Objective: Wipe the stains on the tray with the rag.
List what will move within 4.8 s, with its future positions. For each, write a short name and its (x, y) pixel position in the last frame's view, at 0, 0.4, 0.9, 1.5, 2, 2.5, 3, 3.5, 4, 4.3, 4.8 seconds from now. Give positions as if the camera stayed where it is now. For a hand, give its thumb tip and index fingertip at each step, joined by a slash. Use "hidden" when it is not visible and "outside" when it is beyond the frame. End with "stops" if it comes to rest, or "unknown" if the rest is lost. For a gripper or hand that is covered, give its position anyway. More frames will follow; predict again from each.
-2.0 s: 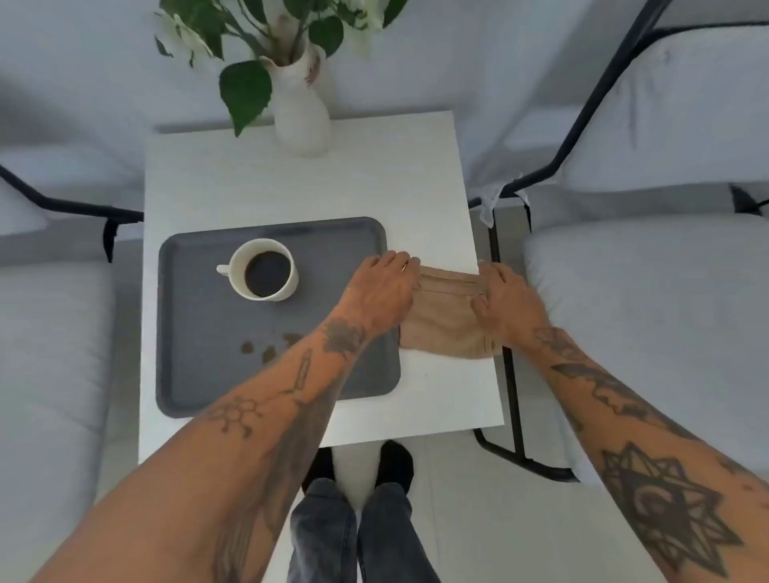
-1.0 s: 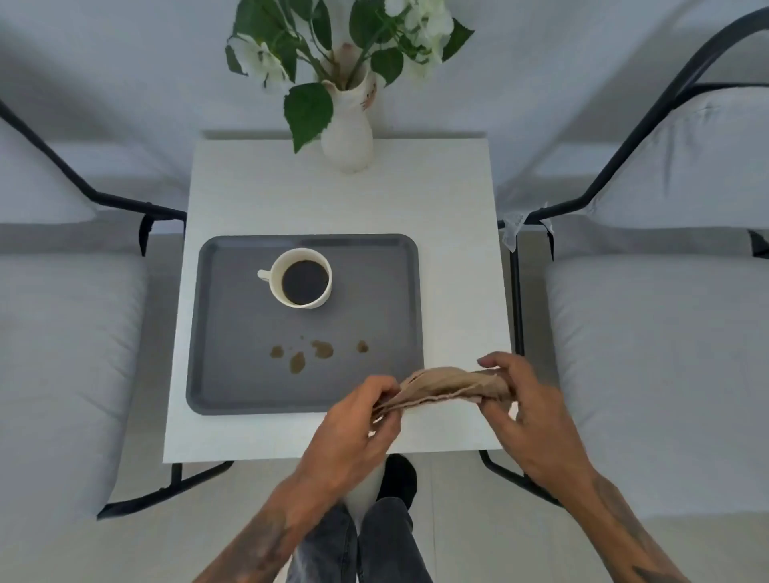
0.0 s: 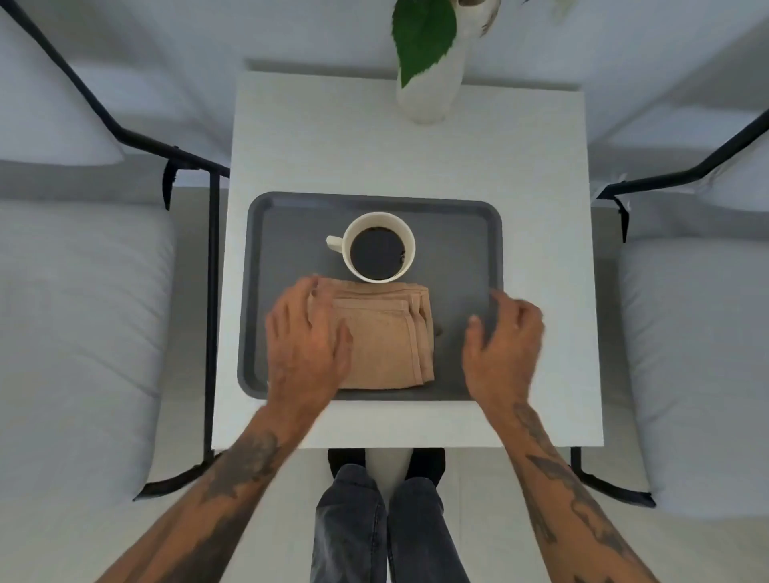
brown cloth rag: (373, 335) (347, 329) (386, 369) (283, 358) (281, 251) (223, 344) (287, 418) (365, 351) (351, 276) (381, 331) (369, 389)
gray plastic tray: (373, 297) (373, 297) (281, 334) (328, 332) (332, 315) (303, 357) (318, 359) (288, 354) (278, 351) (316, 356) (357, 352)
left hand: (339, 319)/(324, 287) (338, 346)/(306, 300) (350, 384)/(346, 345) (256, 368)/(251, 332) (262, 260)/(258, 227) (208, 358)/(192, 322) (270, 442)/(264, 411) (339, 360)/(337, 330) (327, 282)/(314, 257) (361, 351)/(343, 319) (361, 408)/(341, 375)
right hand: (474, 316)/(495, 293) (416, 327)/(426, 322) (389, 369)/(395, 371) (421, 367)/(427, 370) (426, 351)/(436, 357) (403, 338)/(408, 338) (406, 345)/(412, 343) (376, 342)/(386, 344) (364, 334)/(373, 336) (403, 349)/(411, 352) (449, 351)/(458, 357)

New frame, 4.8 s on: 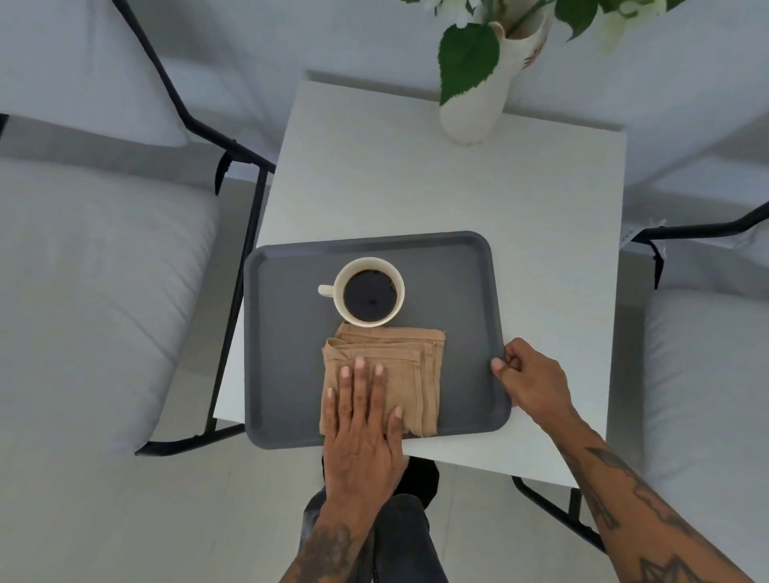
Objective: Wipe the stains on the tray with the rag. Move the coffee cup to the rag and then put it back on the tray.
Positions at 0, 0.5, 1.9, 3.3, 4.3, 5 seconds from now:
brown cloth rag: (383, 380) (372, 342) (372, 342) (372, 342) (372, 342) (385, 304)
gray plastic tray: (375, 339) (360, 301) stops
white coffee cup: (369, 292) (369, 292) (311, 372) (300, 379) (278, 268) (278, 268)
left hand: (391, 411)/(372, 371) (364, 337)/(340, 294) (291, 412)/(246, 315) (278, 435)/(270, 338) (258, 300)/(227, 228) (228, 397)/(221, 355)
right hand: (497, 360)/(508, 368) (478, 341)/(510, 314) (277, 427)/(302, 342) (300, 430)/(317, 344) (292, 313)/(332, 241) (300, 338)/(297, 299)

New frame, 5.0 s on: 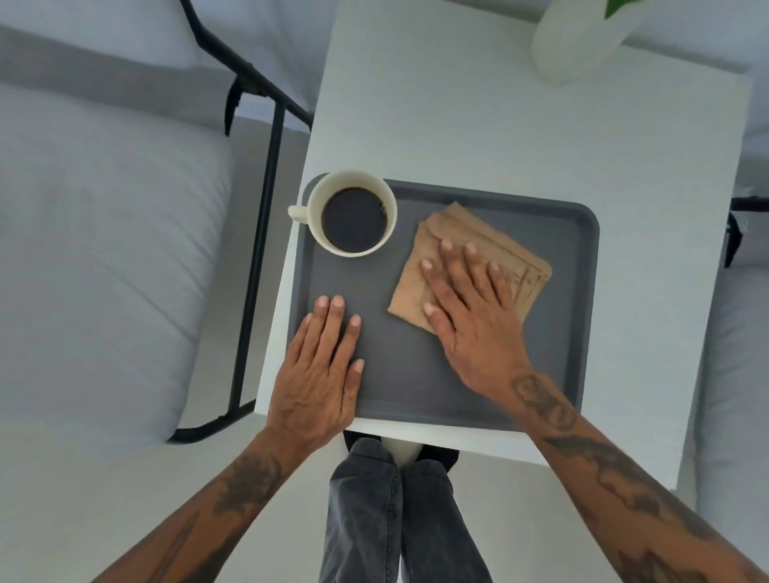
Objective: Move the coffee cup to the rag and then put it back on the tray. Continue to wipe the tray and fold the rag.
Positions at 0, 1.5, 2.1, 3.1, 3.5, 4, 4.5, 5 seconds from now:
brown cloth rag: (469, 274) (485, 255) (722, 408) (700, 482) (679, 317) (709, 337) outside outside
white coffee cup: (352, 214) (352, 214) (352, 214) (352, 214) (352, 214) (352, 214) (352, 214) (688, 307)
left hand: (353, 358)/(346, 313) (265, 325)/(250, 287) (349, 316)/(337, 273) (610, 490)/(576, 481) (549, 316)/(556, 297) (600, 389)/(606, 367) (599, 335)/(601, 223) (720, 368)/(730, 264)
right hand: (435, 304)/(433, 261) (475, 297)/(440, 277) (731, 369)/(718, 384) (690, 477)/(662, 454) (678, 310)/(664, 284) (703, 408)/(686, 368) (648, 330)/(686, 236) (721, 368)/outside

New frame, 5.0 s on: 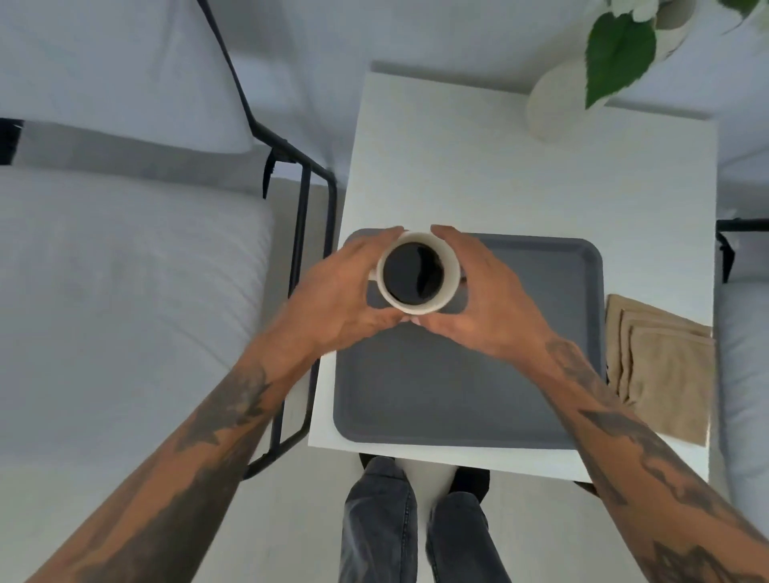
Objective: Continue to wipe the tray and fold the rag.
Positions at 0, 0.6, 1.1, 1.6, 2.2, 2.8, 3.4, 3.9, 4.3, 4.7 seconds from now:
brown cloth rag: (661, 367) (661, 367) (661, 367) (661, 367) (422, 278) (250, 211) (259, 196) (264, 251) (242, 345) (304, 293)
gray plastic tray: (471, 339) (471, 339) (471, 339) (119, 300) (138, 284) (272, 296) (237, 287) outside stops
white coffee cup: (417, 273) (195, 295) (123, 306) stops
left hand: (416, 317)/(405, 231) (185, 335)/(160, 250) outside (64, 359)/(51, 319) (109, 330)/(83, 270) (208, 309)/(193, 246) (151, 308)/(132, 247) (4, 276)/(115, 257) (89, 348)/(91, 321) (192, 323)/(207, 282)
right hand: (409, 317)/(428, 232) (169, 339)/(190, 253) (229, 312)/(237, 274) (330, 308)/(330, 287) (449, 299)/(440, 291) (255, 225)/(251, 203) (236, 168)/(229, 164) (68, 250)/(63, 227) (163, 313)/(146, 294) (268, 277)/(261, 242)

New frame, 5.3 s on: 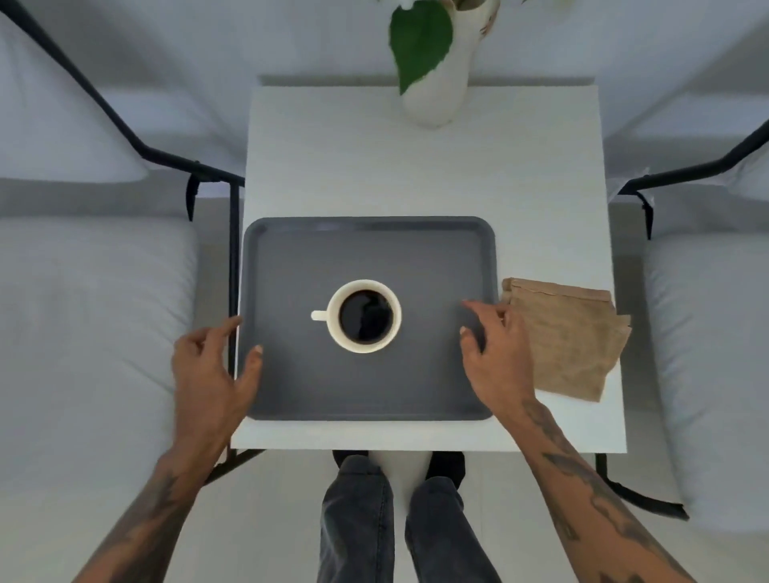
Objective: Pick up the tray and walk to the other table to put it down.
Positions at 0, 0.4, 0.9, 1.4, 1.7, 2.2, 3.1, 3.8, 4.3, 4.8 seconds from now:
gray plastic tray: (369, 317) (436, 335) (338, 310) (228, 323) (225, 346) (245, 353) hidden hidden hidden hidden
white coffee cup: (364, 316) (364, 316) (364, 316) (225, 317) (223, 328) (244, 322) hidden hidden hidden hidden
left hand: (258, 353)/(243, 322) (323, 356)/(322, 324) (213, 344)/(218, 296) (91, 367)/(94, 317) (83, 378)/(90, 332) (119, 355)/(126, 330) unknown
right hand: (467, 325)/(467, 298) (560, 371)/(568, 350) (456, 315)/(447, 285) (359, 308)/(340, 278) (358, 326)/(337, 297) (329, 337)/(342, 316) unknown

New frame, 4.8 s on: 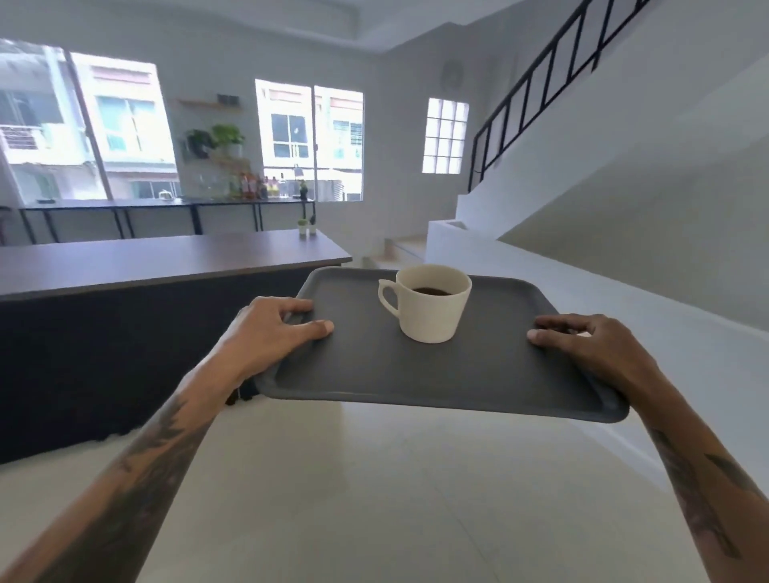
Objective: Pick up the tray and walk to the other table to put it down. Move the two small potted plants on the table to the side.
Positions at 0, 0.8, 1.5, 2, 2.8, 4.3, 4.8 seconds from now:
gray plastic tray: (434, 339) outside outside outside outside outside outside
white coffee cup: (431, 303) outside outside outside outside stops
small potted light green succulent: (303, 226) (303, 226) (303, 226) (303, 226) (303, 226) (303, 226) outside
small potted dark spiky succulent: (312, 225) (312, 225) (312, 225) (312, 225) (312, 225) (312, 225) outside
left hand: (333, 324)/(318, 303) outside outside outside outside outside outside
right hand: (531, 333)/(531, 323) outside outside outside outside outside outside

